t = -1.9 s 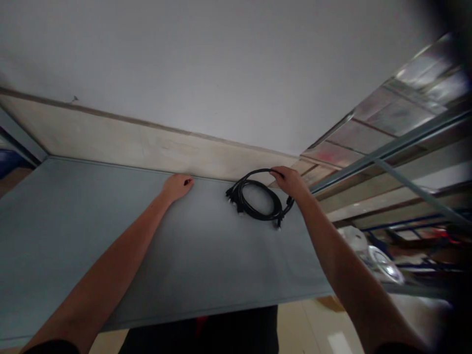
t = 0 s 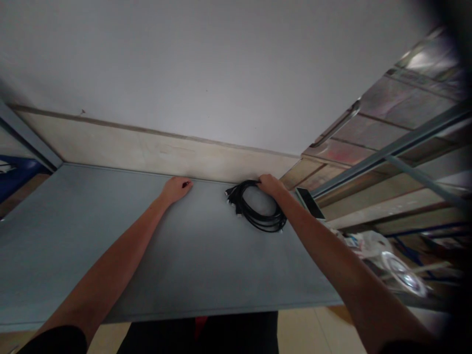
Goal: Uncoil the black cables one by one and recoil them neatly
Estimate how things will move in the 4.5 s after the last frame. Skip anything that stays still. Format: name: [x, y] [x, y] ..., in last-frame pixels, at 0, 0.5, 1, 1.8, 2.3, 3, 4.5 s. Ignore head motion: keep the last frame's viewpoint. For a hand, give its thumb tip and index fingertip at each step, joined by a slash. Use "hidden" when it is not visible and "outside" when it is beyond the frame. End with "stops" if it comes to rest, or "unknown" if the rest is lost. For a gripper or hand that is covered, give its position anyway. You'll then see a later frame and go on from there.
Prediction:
black HDMI cable: [261, 205] [263, 199] [263, 202] [203, 215] [205, 232] [216, 244] [224, 217]
left hand: [192, 184]/[192, 187] [193, 184]/[192, 187] [192, 184]/[191, 188] [185, 180]/[190, 186] [191, 198]/[195, 195] [183, 209]/[186, 208] [119, 171]/[129, 179]
right hand: [258, 183]/[261, 181] [264, 180]/[265, 176] [263, 184]/[263, 183] [220, 184]/[211, 180] [211, 198]/[203, 196] [216, 208]/[206, 206] [232, 195]/[225, 192]

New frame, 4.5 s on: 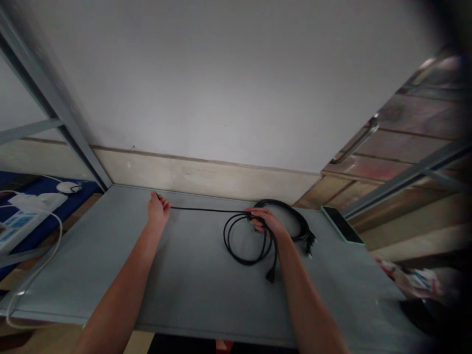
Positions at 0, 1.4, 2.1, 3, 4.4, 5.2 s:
black HDMI cable: [243, 234] [245, 227] [235, 227] [229, 229] [220, 250] [216, 241]
left hand: [153, 190]/[160, 197] [187, 206]/[186, 205] [203, 201]/[203, 205] [169, 191]/[160, 192] [201, 207]/[202, 206] [197, 210]/[199, 212]
right hand: [251, 212]/[244, 210] [258, 208]/[254, 205] [249, 205]/[246, 204] [249, 209]/[245, 208] [233, 213]/[228, 211] [243, 204]/[238, 209]

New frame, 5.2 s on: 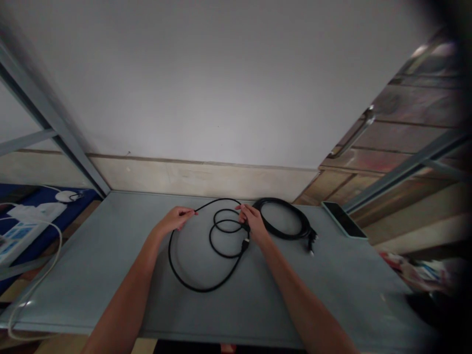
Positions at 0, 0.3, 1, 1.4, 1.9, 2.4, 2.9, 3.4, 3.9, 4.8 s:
black HDMI cable: [215, 243] [219, 249] [219, 239] [216, 232] [213, 233] [206, 259] [209, 259] [207, 249] [208, 254] [218, 265]
left hand: [195, 213]/[198, 214] [207, 215]/[208, 219] [190, 204]/[194, 203] [175, 202]/[178, 202] [182, 215]/[182, 213] [199, 216]/[201, 212] [198, 211]/[201, 210] [178, 205]/[179, 204] [191, 210]/[194, 207] [200, 212]/[202, 214]
right hand: [241, 204]/[236, 209] [242, 204]/[239, 214] [236, 211]/[230, 206] [246, 208]/[240, 204] [245, 207]/[241, 203] [222, 221]/[221, 218] [234, 213]/[230, 211] [245, 210]/[239, 206] [239, 215]/[233, 207] [231, 219]/[223, 216]

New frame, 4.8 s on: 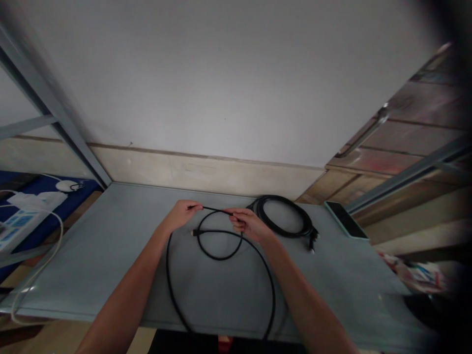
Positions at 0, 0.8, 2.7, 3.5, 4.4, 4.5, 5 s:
black HDMI cable: [220, 260] [209, 242] [192, 233] [186, 244] [179, 244] [179, 245] [183, 240]
left hand: [203, 207]/[205, 209] [181, 196]/[183, 199] unknown
right hand: [234, 215]/[226, 211] [263, 201]/[260, 191] [244, 223]/[242, 222] [236, 223]/[233, 223] [230, 253]/[220, 237] [226, 258]/[218, 247] [246, 204]/[246, 198]

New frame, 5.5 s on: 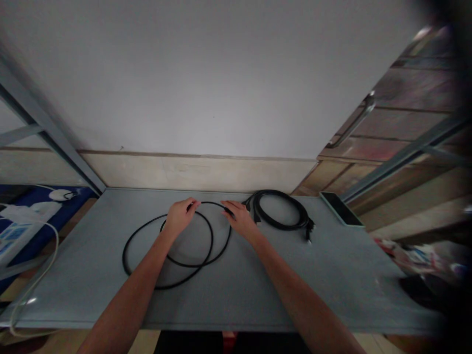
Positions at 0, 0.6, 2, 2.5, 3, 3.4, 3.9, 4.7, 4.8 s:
black HDMI cable: [181, 245] [184, 247] [193, 235] [197, 238] [213, 233] [225, 226] [219, 226] [215, 227] [214, 229]
left hand: [199, 203]/[198, 205] [206, 216]/[205, 220] [178, 199]/[178, 199] [182, 198]/[182, 199] [194, 202]/[196, 203] [209, 208]/[208, 200] [202, 202]/[200, 193] [201, 201]/[200, 202] [202, 203]/[202, 205]
right hand: [224, 213]/[221, 202] [232, 214]/[227, 215] [272, 191]/[267, 192] [240, 209]/[234, 211] [250, 195]/[248, 199] [239, 208]/[239, 207] [231, 208]/[228, 210] [240, 197]/[238, 200] [237, 200]/[233, 200]

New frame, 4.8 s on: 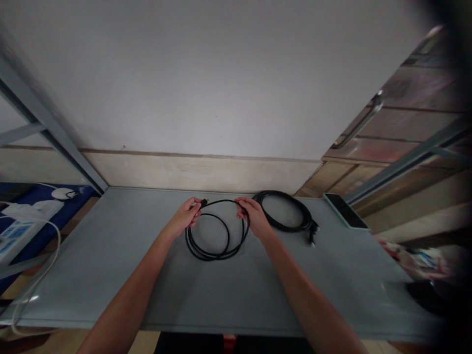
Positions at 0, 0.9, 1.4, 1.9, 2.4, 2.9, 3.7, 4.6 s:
black HDMI cable: [216, 230] [221, 241] [219, 254] [219, 249] [221, 240] [216, 248] [218, 228] [221, 235]
left hand: [204, 203]/[204, 205] [208, 211]/[207, 211] [213, 217]/[215, 219] [211, 216]/[212, 220] [206, 206]/[206, 213] [207, 205]/[206, 212] [202, 202]/[202, 208] [208, 209]/[207, 216]
right hand: [239, 201]/[236, 201] [231, 208]/[234, 213] [221, 220]/[222, 226] [233, 206]/[234, 215] [242, 200]/[242, 207] [226, 214]/[222, 218] [231, 206]/[232, 211] [243, 209]/[243, 213]

